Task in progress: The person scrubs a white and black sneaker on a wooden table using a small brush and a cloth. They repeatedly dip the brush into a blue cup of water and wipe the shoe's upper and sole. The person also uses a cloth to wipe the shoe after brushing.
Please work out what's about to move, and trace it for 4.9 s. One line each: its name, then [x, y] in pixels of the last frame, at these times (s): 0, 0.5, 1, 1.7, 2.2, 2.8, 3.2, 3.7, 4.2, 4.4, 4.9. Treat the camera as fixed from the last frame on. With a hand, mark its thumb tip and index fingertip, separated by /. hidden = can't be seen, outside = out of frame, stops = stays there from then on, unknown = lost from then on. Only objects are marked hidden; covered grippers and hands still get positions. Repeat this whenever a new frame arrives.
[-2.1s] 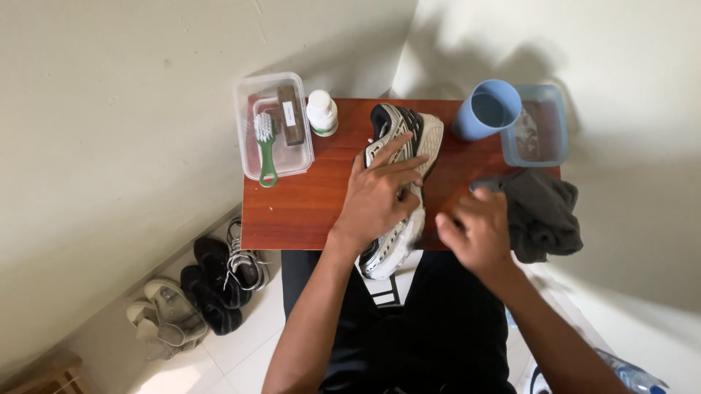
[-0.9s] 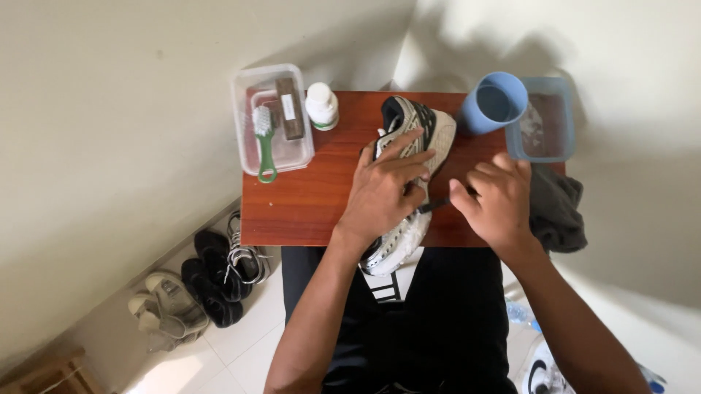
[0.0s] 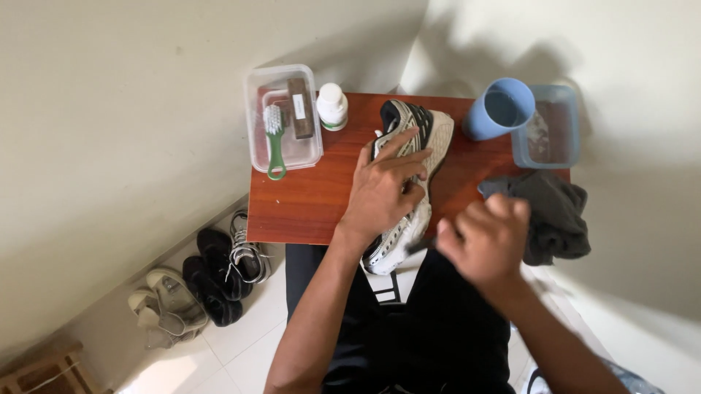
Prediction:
black toothbrush: [436, 240] [411, 258] [388, 279] [397, 282] [431, 255] [456, 209] [436, 239] [453, 211] [468, 212] [457, 226] [452, 239]
right hand: [438, 221]/[465, 239] [409, 237]/[433, 248] [389, 257]/[409, 258] [405, 267]/[421, 266] [432, 236]/[460, 247] [462, 191]/[485, 208] [433, 217]/[460, 231] [455, 192]/[479, 205] [475, 193]/[497, 213] [462, 205]/[482, 224] [452, 217]/[476, 235]

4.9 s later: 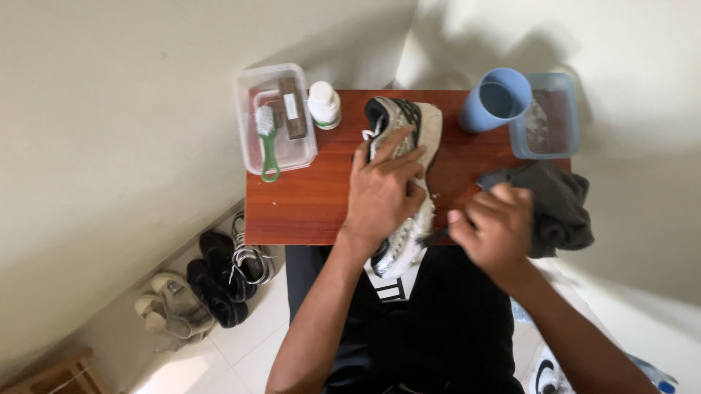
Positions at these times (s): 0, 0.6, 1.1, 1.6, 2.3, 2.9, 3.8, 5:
white and black sneaker: [402, 184] [386, 181] [383, 176] stops
black toothbrush: [449, 234] [459, 190] [362, 155] [271, 205] [283, 193] [287, 202] stops
dark gray cloth: [548, 208] [548, 208] [548, 208] [548, 208] [548, 208] [548, 208] [549, 199] [529, 195]
left hand: [413, 185]/[419, 182] [392, 179]/[402, 164] [326, 185]/[338, 161] [256, 232]/[255, 215] [273, 225]/[267, 210] [308, 217]/[309, 193] [492, 213]/[512, 201] [545, 195]/[525, 238]
right hand: [448, 212]/[473, 229] [471, 182]/[459, 191] [376, 176]/[369, 162] [283, 214]/[281, 201] [300, 198]/[294, 190] [317, 209]/[305, 187] [498, 219]/[514, 212] [483, 233]/[539, 198]

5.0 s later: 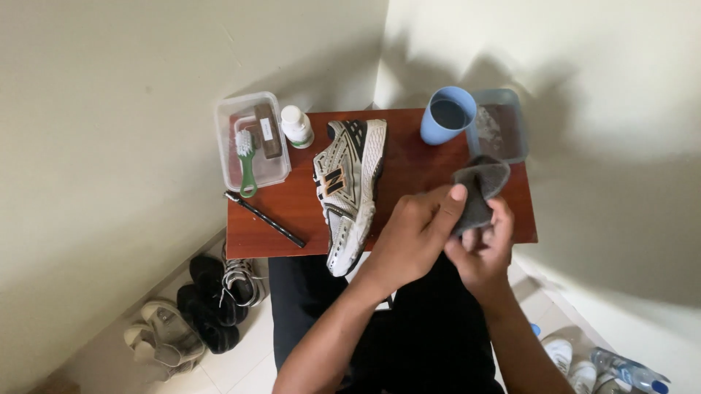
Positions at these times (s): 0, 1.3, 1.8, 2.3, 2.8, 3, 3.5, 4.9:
white and black sneaker: [349, 192] [354, 189] [357, 188] [351, 178] [340, 181] [340, 181] [340, 181] [360, 175]
dark gray cloth: [478, 197] [430, 222] [412, 239] [421, 237] [440, 196] [448, 190] [457, 204] [405, 236]
left hand: [466, 189]/[460, 229] [362, 261]/[335, 217] [367, 265]/[339, 220] [354, 246]/[329, 209] [357, 259]/[336, 242] [440, 255]/[409, 214] [429, 202]/[430, 226] [355, 252]/[338, 238]
right hand: [444, 235]/[489, 199] [380, 225]/[373, 208] [356, 268]/[351, 254] [435, 250]/[434, 233] [485, 183]/[465, 160] [491, 184]/[475, 157] [423, 246]/[493, 178] [358, 258]/[341, 243]

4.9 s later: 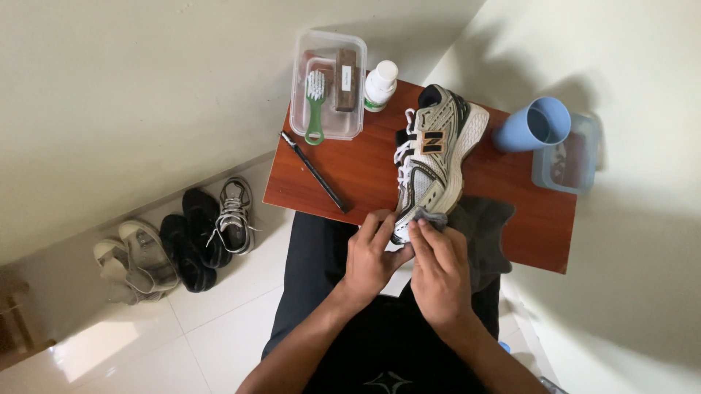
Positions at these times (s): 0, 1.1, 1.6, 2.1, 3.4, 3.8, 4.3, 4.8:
black toothbrush: [314, 172] [314, 172] [314, 172] [314, 172] [314, 172] [315, 167] [313, 191] [560, 174]
dark gray cloth: [473, 235] [577, 204] [567, 222] [540, 217] [546, 220] stops
left hand: [411, 235]/[400, 216] [417, 249]/[377, 218] [579, 251]/[560, 197] [620, 242]/[625, 209] [359, 213]/[364, 189] [288, 202]/[293, 190] [288, 215]/[287, 199] [565, 212]/[568, 197]
right hand: [418, 243]/[407, 222] outside [643, 244]/[641, 233] [598, 241]/[615, 231] [371, 208]/[370, 186] [331, 198]/[325, 179] [327, 214]/[324, 193] [558, 205]/[569, 186]

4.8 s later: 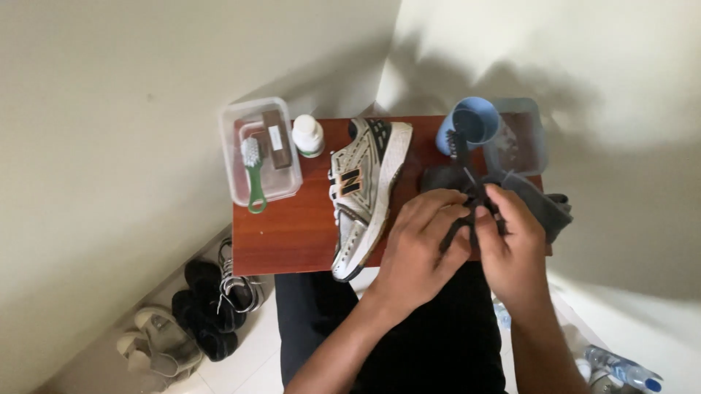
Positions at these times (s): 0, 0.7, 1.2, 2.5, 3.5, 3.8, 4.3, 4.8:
white and black sneaker: [365, 194] [365, 194] [365, 194] [363, 211] [358, 202] stops
black toothbrush: [471, 178] [511, 135] [547, 131] [416, 229] [404, 234] [404, 236] [406, 234] [391, 247]
left hand: [468, 226]/[467, 211] [515, 180]/[516, 162] [523, 176]/[522, 155] [340, 284]/[319, 248] [350, 270]/[322, 237] [325, 262]/[322, 236] [341, 274]/[319, 232] [341, 271]/[318, 232]
right hand: [480, 209]/[485, 186] [524, 146]/[521, 159] [551, 143]/[532, 161] [421, 218]/[414, 231] [408, 219]/[411, 233] [408, 219]/[410, 236] [412, 219]/[413, 233] [393, 239]/[413, 243]

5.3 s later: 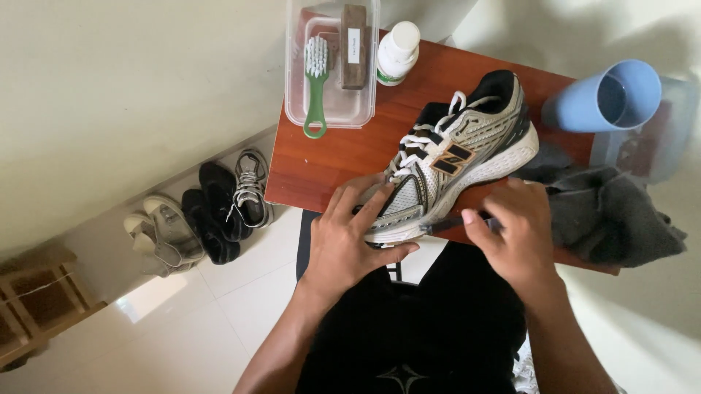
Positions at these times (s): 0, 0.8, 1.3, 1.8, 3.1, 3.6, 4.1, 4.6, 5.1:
black toothbrush: [458, 222] [475, 196] [449, 222] [465, 206] [450, 217] [451, 216] [440, 222] [468, 202] [424, 229]
left hand: [410, 246]/[392, 187] [408, 241]/[397, 184] [409, 240]/[398, 184] [408, 242]/[400, 184] [417, 229]/[390, 172] [419, 224]/[402, 173] [424, 227]/[402, 174] [427, 231]/[406, 179] [429, 233]/[404, 182]
right hand: [461, 209]/[489, 225] [479, 184]/[504, 200] [450, 207]/[472, 222] [468, 189]/[493, 202] [463, 196]/[482, 218] [463, 196]/[484, 222] [449, 197]/[466, 217] [478, 181]/[501, 205] [429, 208]/[454, 222]

